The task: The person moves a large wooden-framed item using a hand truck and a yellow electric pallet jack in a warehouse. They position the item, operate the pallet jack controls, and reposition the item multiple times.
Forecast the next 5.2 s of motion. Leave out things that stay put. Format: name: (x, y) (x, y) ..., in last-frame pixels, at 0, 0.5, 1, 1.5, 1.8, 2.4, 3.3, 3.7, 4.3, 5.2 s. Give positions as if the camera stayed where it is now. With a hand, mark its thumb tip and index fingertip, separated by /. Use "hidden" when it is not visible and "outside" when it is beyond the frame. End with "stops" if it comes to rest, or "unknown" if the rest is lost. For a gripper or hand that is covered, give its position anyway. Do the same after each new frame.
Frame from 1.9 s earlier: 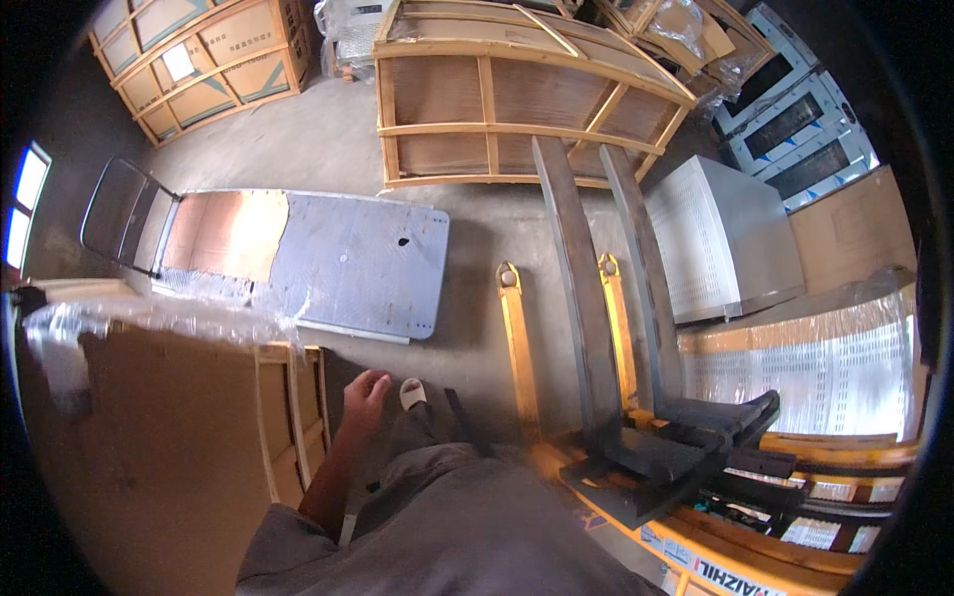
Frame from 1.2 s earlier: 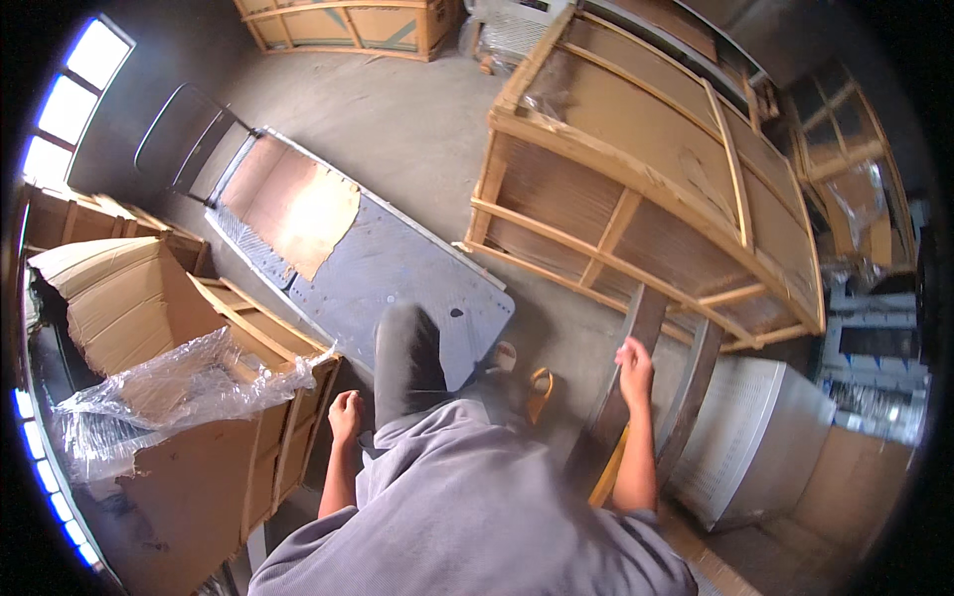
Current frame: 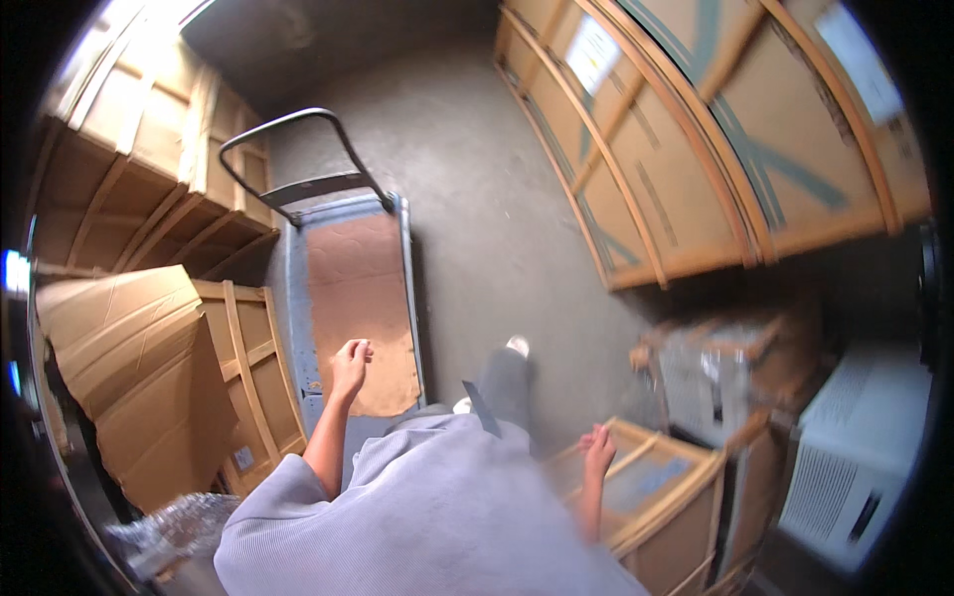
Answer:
blue platform hand truck with black handle: (362, 325) (362, 325) (362, 325) (271, 239) (281, 253) (254, 204) (248, 187) (246, 192) (245, 218) (250, 281)
left hand: (363, 346)/(367, 350) (368, 180)/(371, 187) (303, 106)/(303, 140) (308, 131)/(317, 138) (310, 125)/(320, 131) (311, 83)/(318, 85) (291, 71)/(296, 69) (292, 85)/(297, 84) (281, 129)/(286, 128) (276, 210)/(286, 210)
right hand: (607, 427)/(593, 427) (554, 106)/(555, 111) (326, 58)/(328, 61) (227, 148)/(206, 166) (242, 171)/(241, 179) (236, 129)/(236, 136) (221, 116)/(217, 126) (218, 131)/(217, 140) (217, 194)/(217, 199) (211, 268)/(212, 277)

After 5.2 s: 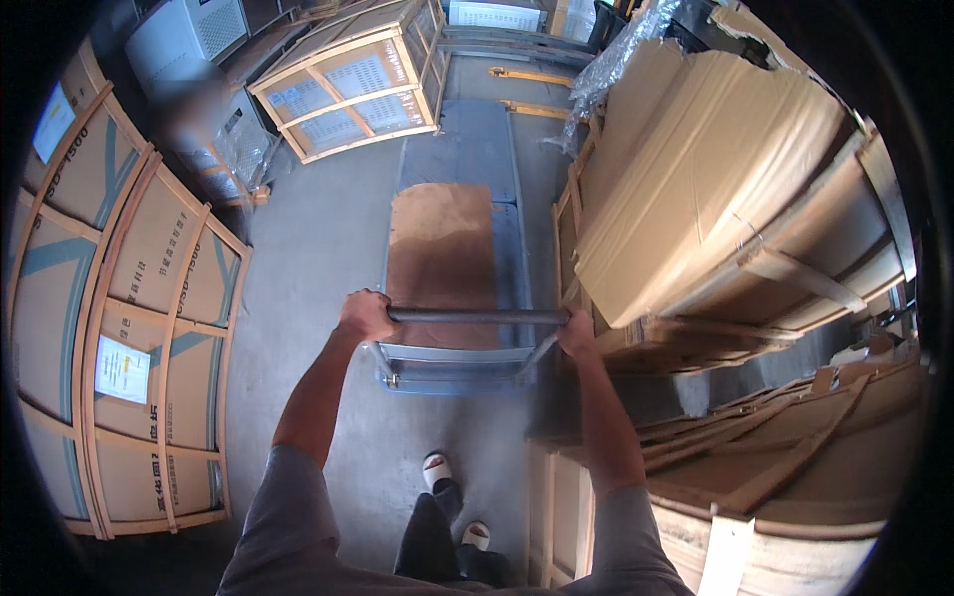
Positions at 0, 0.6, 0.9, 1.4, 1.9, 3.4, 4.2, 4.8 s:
blue platform hand truck with black handle: (452, 241) (460, 159) (469, 131) (464, 99) (473, 80) (476, 84) (471, 103) (475, 99)
left hand: (395, 322)/(384, 317) (405, 233)/(394, 232) (412, 203)/(402, 202) (419, 154)/(412, 154) (423, 112)/(417, 113) (393, 115)/(393, 108) (424, 137)/(426, 146) (447, 140)/(444, 146)
right hand: (562, 327)/(560, 312) (555, 250)/(551, 241) (550, 215)/(546, 209) (545, 171)/(541, 164) (533, 130)/(530, 127) (524, 105)/(519, 106) (612, 115)/(611, 121) (636, 109)/(634, 112)

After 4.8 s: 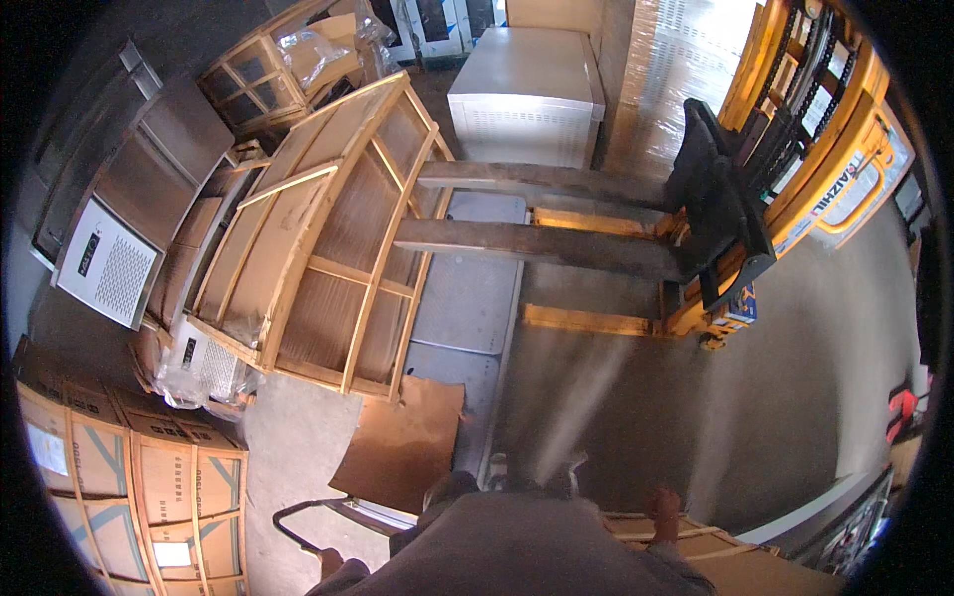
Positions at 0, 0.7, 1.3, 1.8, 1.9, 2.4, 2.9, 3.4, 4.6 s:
blue platform hand truck with black handle: (435, 384) (734, 314) (734, 314) (734, 314) (734, 314) (734, 314) (734, 314) hidden hidden
left hand: (353, 544)/(350, 549) (405, 430)/(394, 423) (745, 256)/(751, 244) (857, 239)/(852, 206) (856, 230)/(843, 198) (838, 220)/(834, 218) (840, 226)/(838, 230) (845, 233)/(842, 236) (847, 231)/(845, 235)
right hand: (662, 484)/(656, 487) (660, 498)/(654, 500) (705, 476)/(698, 474) (812, 355)/(809, 358) (827, 314)/(822, 316) (806, 171)/(800, 172) (777, 107)/(764, 98) (760, 103)/(749, 97) (763, 106)/(756, 98)

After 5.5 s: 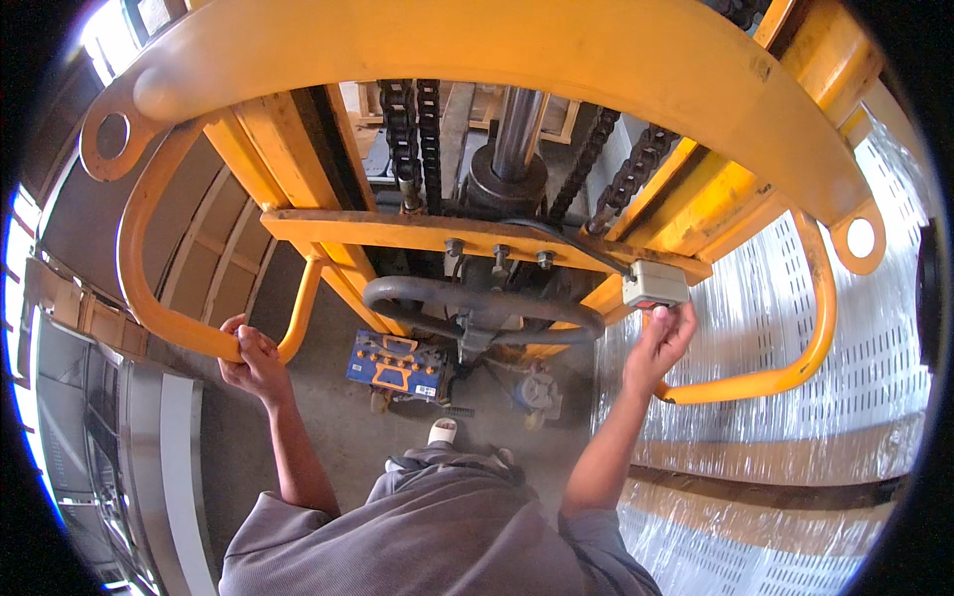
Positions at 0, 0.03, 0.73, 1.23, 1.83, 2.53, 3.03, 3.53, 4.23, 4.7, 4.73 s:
left hand: (239, 324)/(241, 314) (240, 323)/(242, 313) (238, 323)/(242, 312) (239, 321)/(242, 313) (239, 323)/(243, 314) (241, 318)/(242, 311) (237, 320)/(240, 310) (234, 321)/(239, 310) (247, 320)/(252, 316) (246, 368)/(244, 318) (238, 361)/(237, 314)
right hand: (661, 310)/(677, 297) (661, 310)/(677, 296) (663, 303)/(680, 292) (662, 306)/(679, 292) (665, 303)/(680, 292) (663, 300)/(678, 287) (664, 300)/(681, 290) (662, 302)/(679, 287) (658, 331)/(682, 312) (485, 435)/(494, 430) (464, 436)/(473, 433)

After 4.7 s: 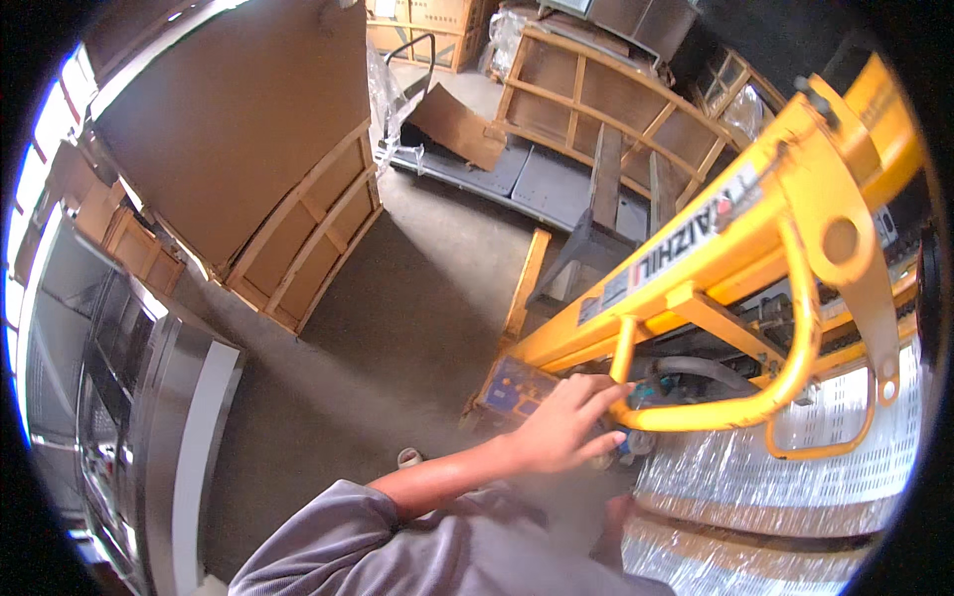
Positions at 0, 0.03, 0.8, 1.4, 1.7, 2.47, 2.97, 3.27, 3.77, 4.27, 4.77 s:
blue platform hand truck with black handle: (492, 164) (492, 164) (492, 164) (498, 79) (500, 100) (485, 71) (469, 56) (478, 55) (470, 61) (457, 49) (444, 44)
left hand: (619, 433)/(627, 382) (602, 424)/(607, 374) (426, 144)/(427, 144) (409, 46)/(404, 45) (387, 59)/(371, 55) (404, 56)/(396, 63) (421, 51)/(412, 59) (421, 50)/(413, 57) (418, 53)/(419, 61) (434, 41)/(433, 40) (419, 38)/(420, 39)
right hand: (608, 478)/(616, 475) (588, 478)/(594, 475) (483, 272)/(483, 278) (487, 209)/(484, 219) (498, 163)/(495, 172) (480, 123)/(480, 127) (457, 102)/(457, 106) (439, 93)/(440, 98) (400, 63)/(399, 69) (397, 55)/(396, 58) (390, 50)/(380, 55)

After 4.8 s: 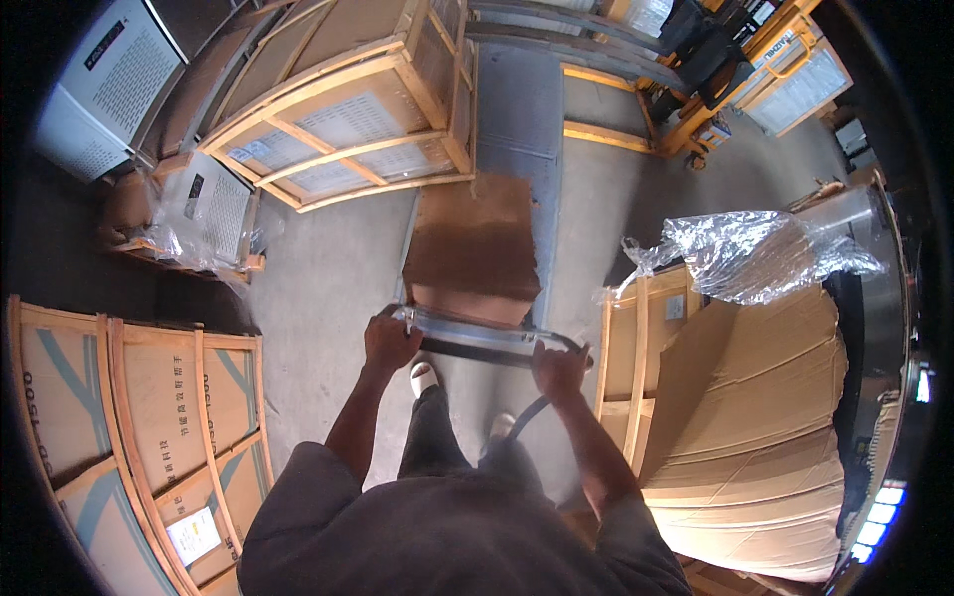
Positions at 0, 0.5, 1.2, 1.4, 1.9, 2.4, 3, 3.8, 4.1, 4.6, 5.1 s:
blue platform hand truck with black handle: (489, 216) (514, 282) (462, 387) (479, 396) (539, 419) (560, 374) (572, 289) (497, 186) (493, 178) (457, 194) (472, 175)
left hand: (415, 327)/(402, 331) (410, 417)/(402, 428) (393, 473)/(383, 473) (397, 480)/(387, 481) (472, 507)/(462, 511) (496, 475)/(486, 482) (494, 400)/(487, 409) (406, 263)/(400, 273) (368, 262)/(365, 269) (367, 306)/(361, 315) (390, 314)/(387, 325)
right hand: (538, 347)/(550, 363) (532, 441)/(543, 441) (511, 491)/(519, 491) (515, 500)/(522, 500) (590, 491)/(591, 492) (616, 448)/(621, 452) (611, 372)/(613, 376) (543, 264)/(551, 272) (508, 266)/(513, 276) (550, 318)/(543, 314) (571, 315)/(568, 306)

